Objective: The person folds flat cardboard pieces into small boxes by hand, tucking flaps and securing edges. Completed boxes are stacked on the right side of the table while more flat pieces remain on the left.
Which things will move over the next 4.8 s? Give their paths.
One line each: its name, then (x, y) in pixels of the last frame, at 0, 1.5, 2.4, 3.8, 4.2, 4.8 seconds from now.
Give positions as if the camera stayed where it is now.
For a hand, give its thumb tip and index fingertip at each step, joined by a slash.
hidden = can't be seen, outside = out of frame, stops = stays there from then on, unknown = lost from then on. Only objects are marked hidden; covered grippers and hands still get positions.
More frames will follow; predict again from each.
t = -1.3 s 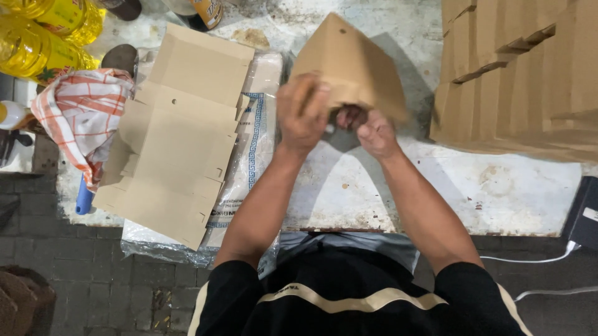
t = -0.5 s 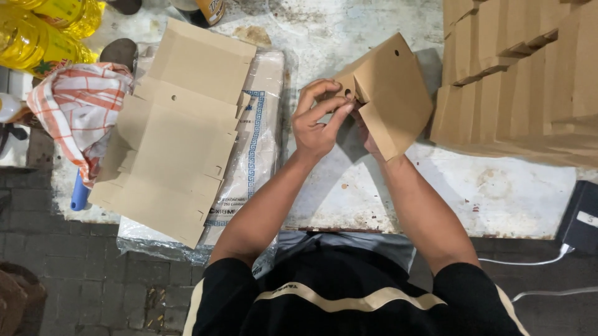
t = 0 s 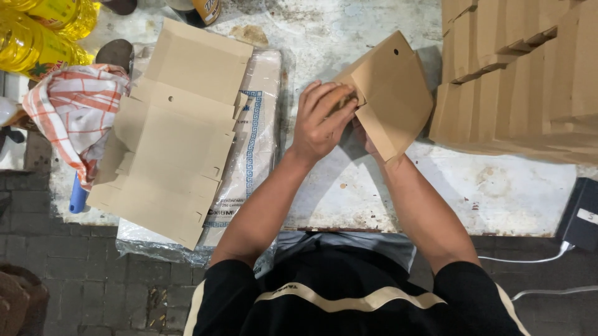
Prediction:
brown cardboard box: (385, 91) (344, 79) (320, 75) stops
left hand: (355, 107)/(357, 101) (357, 115)/(348, 105) (344, 101)/(343, 103) (352, 103)/(347, 105) (350, 105)/(353, 100) (347, 107)/(348, 105)
right hand: (395, 85)/(380, 73) (371, 92)/(389, 83) (359, 101)/(362, 99) (357, 106)/(358, 103) stops

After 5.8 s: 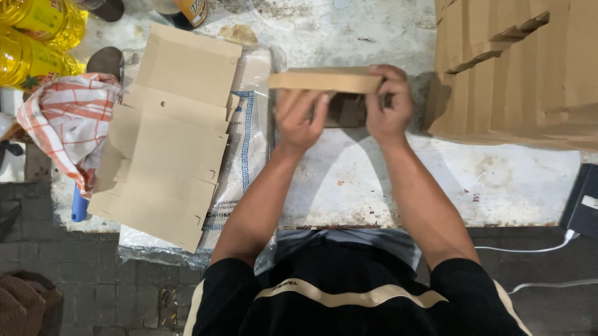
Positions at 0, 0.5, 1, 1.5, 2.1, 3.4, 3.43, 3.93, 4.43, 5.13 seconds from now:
brown cardboard box: (329, 91) (325, 71) (358, 53) (371, 62) (369, 65) (352, 66) (350, 65) (353, 56) (349, 56) (396, 72)
left hand: (325, 92)/(328, 88) (280, 72)/(274, 64) (341, 96)/(345, 96) (340, 96)/(340, 95) (341, 99)/(346, 99) (315, 80)/(316, 66) (312, 80)/(313, 66) (321, 90)/(320, 78) (331, 99)/(329, 85) (374, 123)/(361, 115)
right hand: (372, 81)/(380, 96) (376, 87)/(381, 85) (356, 90)/(367, 89) (355, 96)/(351, 95) (350, 99)/(353, 94) (397, 69)/(413, 58) (392, 71)/(409, 55) (345, 111)/(367, 67) (345, 98)/(360, 68) (371, 84)/(363, 90)

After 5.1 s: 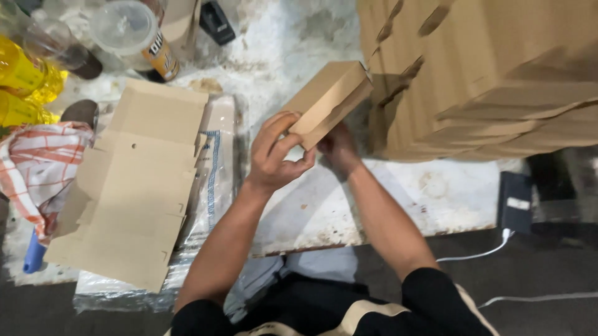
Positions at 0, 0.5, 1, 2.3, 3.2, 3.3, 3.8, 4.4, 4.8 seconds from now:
brown cardboard box: (325, 103) outside hidden hidden hidden hidden hidden hidden hidden
die-cut cardboard box blank: (138, 179) (138, 179) (138, 179) (160, 173) (270, 84) (262, 87) (264, 87) (267, 87) (266, 79)
left hand: (316, 143)/(304, 137) (494, 161)/(530, 132) unknown
right hand: (323, 122)/(317, 128) (296, 144)/(300, 142) (299, 142)/(306, 143) (299, 150)/(276, 140) (308, 121)/(313, 123) (306, 124)/(307, 117) (300, 122)/(305, 104) (301, 124)/(310, 109) (303, 123)/(306, 117)

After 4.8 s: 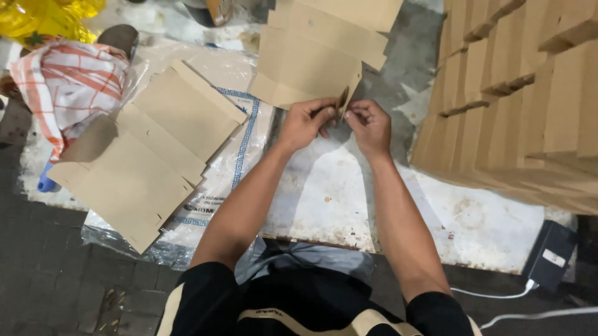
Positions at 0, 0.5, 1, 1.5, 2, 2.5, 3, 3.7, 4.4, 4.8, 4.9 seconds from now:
die-cut cardboard box blank: (322, 49) (326, 59) (338, 76) (344, 62) (369, 64) (348, 62) (342, 63) (345, 76) (315, 75) (295, 109) (298, 121)
left hand: (334, 107)/(338, 97) (334, 109)/(338, 106) (305, 90)/(284, 67) (304, 93)/(300, 76) (320, 109)/(323, 99) (321, 111)/(325, 105) (328, 116)/(324, 114) (301, 101)/(296, 93) (332, 101)/(334, 98) (334, 111)/(336, 108) (333, 109)/(335, 106)
right hand: (346, 108)/(352, 103) (335, 115)/(348, 107) (384, 103)/(391, 107) (330, 123)/(330, 120) (343, 111)/(345, 108) (339, 113)/(340, 105) (337, 120)/(333, 107) (360, 103)/(389, 73) (353, 113)/(352, 111) (354, 104)/(352, 110) (352, 107)/(350, 114)

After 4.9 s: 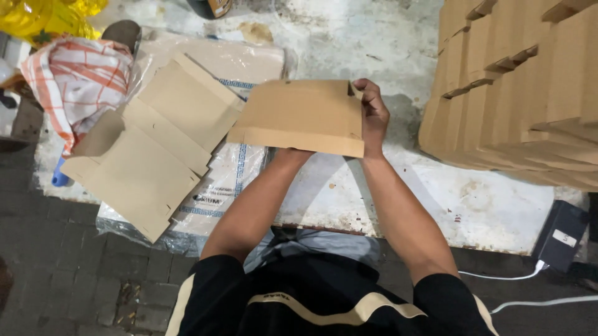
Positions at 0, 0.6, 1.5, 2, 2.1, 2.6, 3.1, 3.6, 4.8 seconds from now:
die-cut cardboard box blank: (301, 114) (299, 116) (345, 106) (349, 78) (350, 80) (351, 82) (352, 73) (374, 85) (382, 101)
left hand: (335, 100)/(337, 96) (306, 104)/(305, 101) (305, 87)/(295, 73) (313, 87)/(310, 81) (309, 88)/(308, 83) (312, 95)/(304, 89) (321, 95)/(333, 87) (337, 105)/(336, 101) (341, 107)/(341, 101)
right hand: (354, 97)/(352, 104) (361, 98)/(344, 100) (369, 83)/(364, 77) (398, 89)/(372, 76) (385, 88)/(368, 77) (378, 81)/(385, 74) (369, 103)/(362, 87) (351, 99)/(354, 91) (389, 96)/(396, 83)

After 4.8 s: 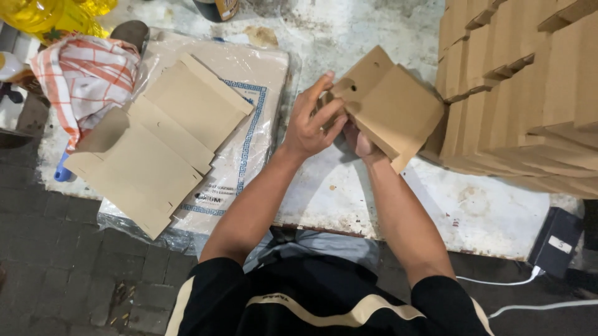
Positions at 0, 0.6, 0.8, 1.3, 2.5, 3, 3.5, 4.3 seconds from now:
die-cut cardboard box blank: (385, 105) (348, 90) (346, 94) (334, 89) (315, 89) stops
left hand: (346, 110)/(346, 103) (309, 89)/(311, 70) (317, 94)/(311, 77) (333, 109)/(324, 98) (338, 114)/(336, 111) (340, 108)/(337, 111) (340, 108)/(338, 112) (344, 110)/(342, 113)
right hand: (392, 100)/(398, 88) (387, 92)/(380, 88) (379, 91)/(373, 100) (364, 106)/(375, 98) (346, 109)/(349, 110) stops

